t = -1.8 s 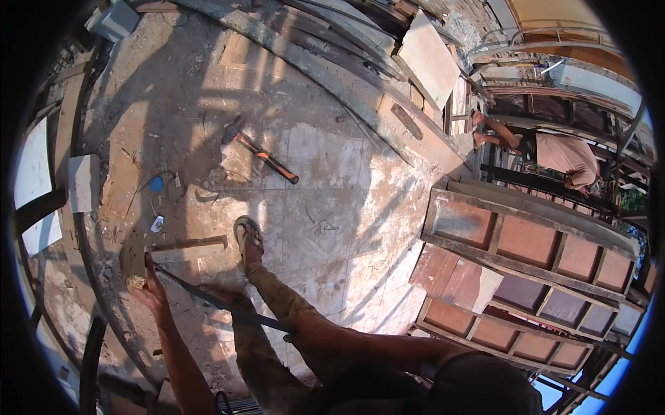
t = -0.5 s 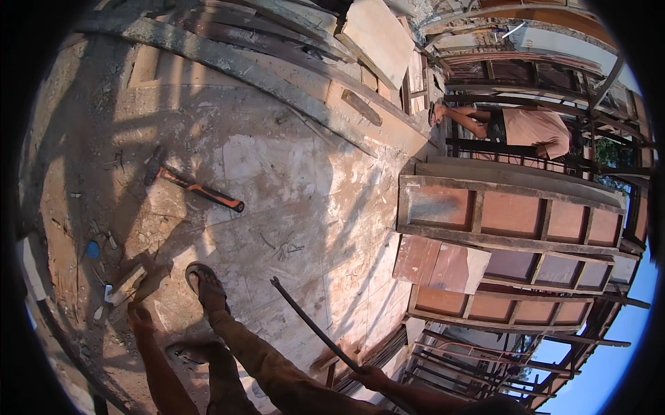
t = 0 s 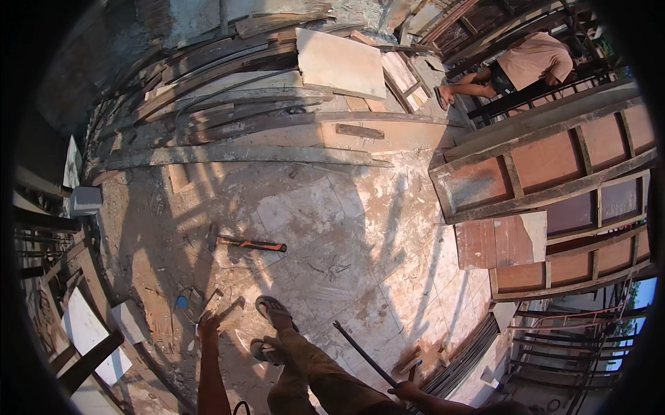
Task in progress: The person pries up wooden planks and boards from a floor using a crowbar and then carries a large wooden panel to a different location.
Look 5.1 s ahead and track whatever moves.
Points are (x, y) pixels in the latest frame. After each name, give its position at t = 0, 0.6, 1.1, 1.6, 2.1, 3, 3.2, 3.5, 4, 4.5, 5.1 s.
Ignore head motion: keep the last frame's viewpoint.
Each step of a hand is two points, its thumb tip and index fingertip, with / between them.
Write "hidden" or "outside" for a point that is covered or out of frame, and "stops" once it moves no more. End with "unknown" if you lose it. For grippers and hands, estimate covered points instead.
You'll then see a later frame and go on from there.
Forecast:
metal crowbar: (369, 359) (371, 338) (395, 291) (373, 283) (357, 292) (407, 239) (408, 209) (389, 165) (383, 141) (354, 124) (338, 111)
cream plywood panel with wooden frame: (341, 64) (341, 64) (341, 64) (341, 64) (338, 71) (373, 58) (363, 67) (360, 70) (356, 72) (339, 61) (327, 42)
left hand: (216, 317)/(211, 312) (264, 325)/(256, 319) (310, 160)/(299, 155) (293, 82)/(275, 86) (316, 72)/(306, 77) (385, 46)/(372, 44) (384, 50)/(365, 47) (388, 50)/(372, 48) (390, 45)/(381, 47) (369, 17)/(363, 18) outside
right hand: (385, 391)/(395, 393) (383, 384)/(390, 387) (403, 325)/(407, 334) (373, 317)/(380, 328) (360, 330)/(364, 342) (420, 288)/(423, 298) (437, 263)/(436, 274) (429, 226)/(428, 243) (417, 197)/(416, 217) (383, 178)/(384, 194) (371, 146)/(377, 162)

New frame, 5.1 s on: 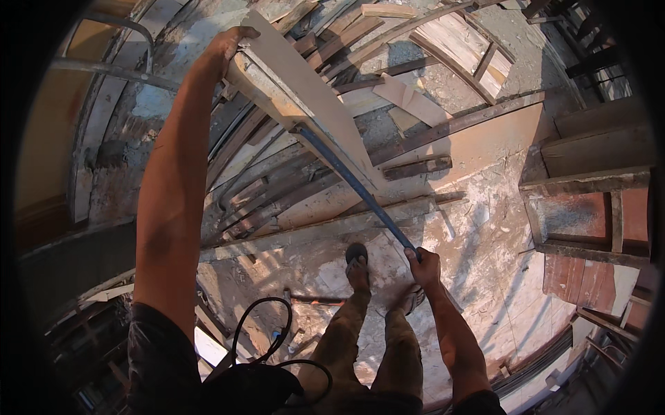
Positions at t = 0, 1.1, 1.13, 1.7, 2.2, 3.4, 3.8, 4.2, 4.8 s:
metal crowbar: (364, 193) (355, 171) (356, 170) (362, 165) (431, 193) (450, 201) (446, 199) (449, 182) (379, 123)
cream plywood panel with wooden frame: (303, 99) (285, 121) (285, 122) (282, 124) (315, 98) (349, 94) (353, 89) (351, 88) (326, 86)
left hand: (254, 33)/(252, 37) (200, 78)/(202, 86) (199, 81)/(200, 89) (198, 75)/(201, 82) (283, 41)/(282, 52) (323, 40)/(302, 49) (329, 31)/(309, 40) (330, 32)/(311, 36) (274, 25)/(277, 34)
right hand: (406, 249)/(417, 263) (409, 182)/(419, 178) (408, 183)/(418, 178) (419, 175)/(425, 168) (492, 272)/(496, 290) (514, 299)/(519, 321) (515, 295)/(522, 320) (526, 282)/(533, 307) (448, 197)/(458, 208)

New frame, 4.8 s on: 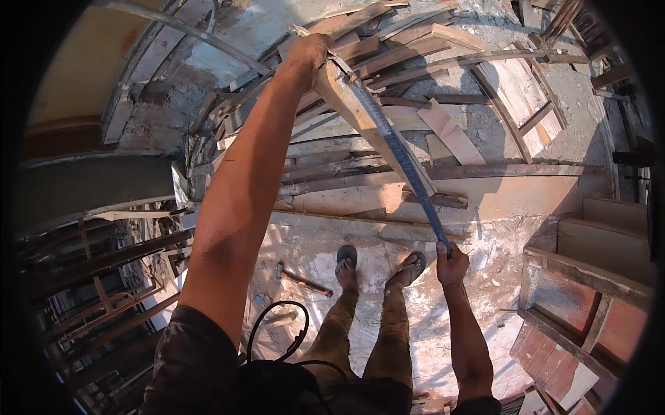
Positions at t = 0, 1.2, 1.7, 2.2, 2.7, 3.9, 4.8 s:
metal crowbar: (400, 156) (424, 227) (397, 192) (411, 204) (386, 178) (461, 233) (366, 251)
cream plywood panel with wooden frame: (362, 109) (358, 119) (344, 108) (334, 73) (330, 119) (311, 162) (251, 271)
left hand: (328, 41)/(330, 47) (345, 71)/(346, 67) (335, 63)/(326, 63) (341, 78)/(334, 72) (300, 68)/(290, 69) (279, 231)/(276, 218) (208, 313)/(206, 303)
right hand: (436, 244)/(442, 255) (463, 311)/(470, 327) (429, 269)/(434, 280) (428, 251)/(435, 254) (424, 226)/(433, 231) (463, 254)/(466, 269) (387, 236)/(399, 241)

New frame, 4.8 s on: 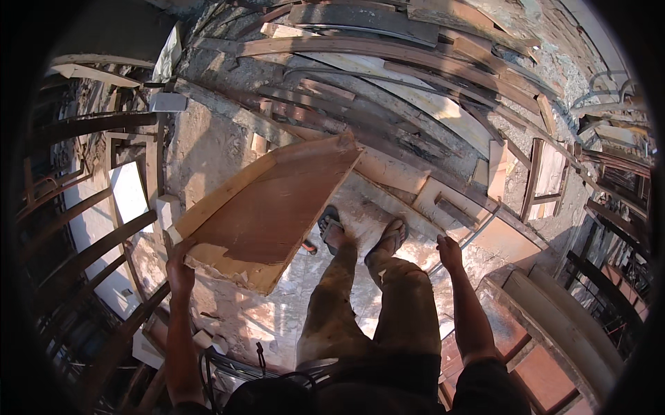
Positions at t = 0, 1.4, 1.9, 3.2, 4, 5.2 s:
metal crowbar: (441, 249) (471, 238) stops
cream plywood panel with wooden frame: (272, 213) (287, 246) (283, 231) (276, 181) (214, 170) (251, 323)
long thin wooden strip: hidden (357, 3) outside (319, 11) hidden hidden
left hand: (189, 257)/(191, 242) (198, 292)/(196, 284) (195, 289)/(193, 281) (208, 232)/(197, 224) (216, 259)/(207, 247) (253, 351)/(252, 350)
right hand: (439, 235)/(440, 241) (388, 73)/(388, 63) (375, 10)/(380, 4) (350, 19)/(368, 22) unknown

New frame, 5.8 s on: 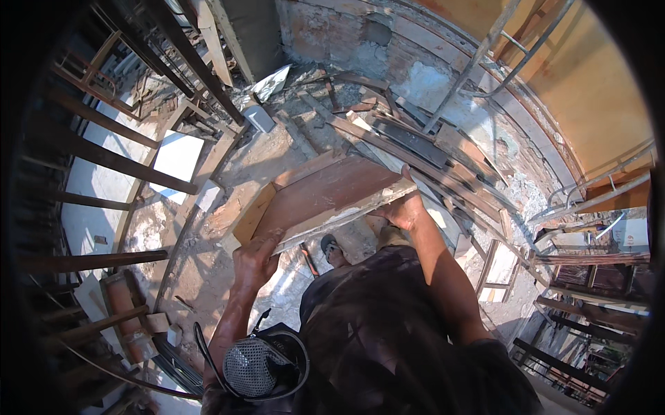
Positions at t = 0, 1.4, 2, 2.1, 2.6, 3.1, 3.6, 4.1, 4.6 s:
cream plywood panel with wooden frame: (322, 199) (346, 197) (421, 204) (425, 215) (415, 268) (419, 320) (436, 373) (439, 381) (431, 376)
left hand: (270, 254)/(279, 234) (266, 254)/(255, 238) (266, 252)/(266, 242) (268, 237)/(269, 227) (268, 237)/(267, 230) (343, 247)/(345, 239) (391, 223)/(390, 219) (471, 362)/(489, 370) (460, 382)/(463, 387)
right hand: (402, 164)/(371, 177) (407, 178)/(397, 177) (457, 224)/(450, 218) (461, 237)/(456, 230) (452, 302)/(447, 292) (438, 360)/(436, 352) outside/(428, 414) outside outside

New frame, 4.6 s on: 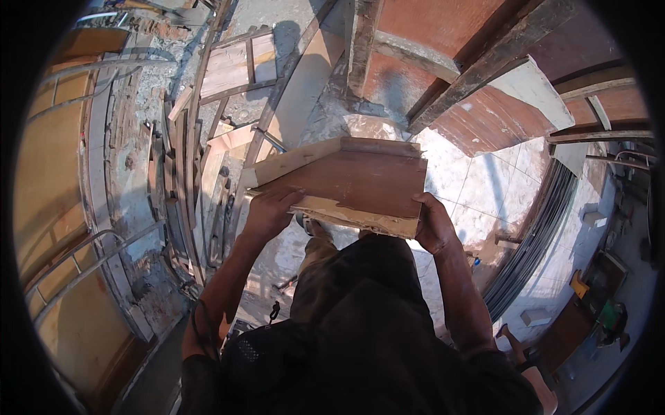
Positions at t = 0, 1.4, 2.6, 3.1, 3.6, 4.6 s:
metal crowbar: (272, 140) (272, 140) (272, 140) (277, 185) (271, 201) (350, 167)
cream plywood panel with wooden frame: (343, 185) (382, 124) (397, 95) stops
left hand: (289, 210)/(301, 193) (309, 267)/(303, 263) (335, 260)/(325, 258) (323, 270)/(316, 265) (324, 278)/(319, 273) (326, 277)/(320, 271)
right hand: (416, 194)/(401, 192) (408, 122)/(411, 119) (356, 156)/(357, 144) (320, 173)/(329, 166) (314, 174)/(324, 182) (405, 185)/(413, 191)

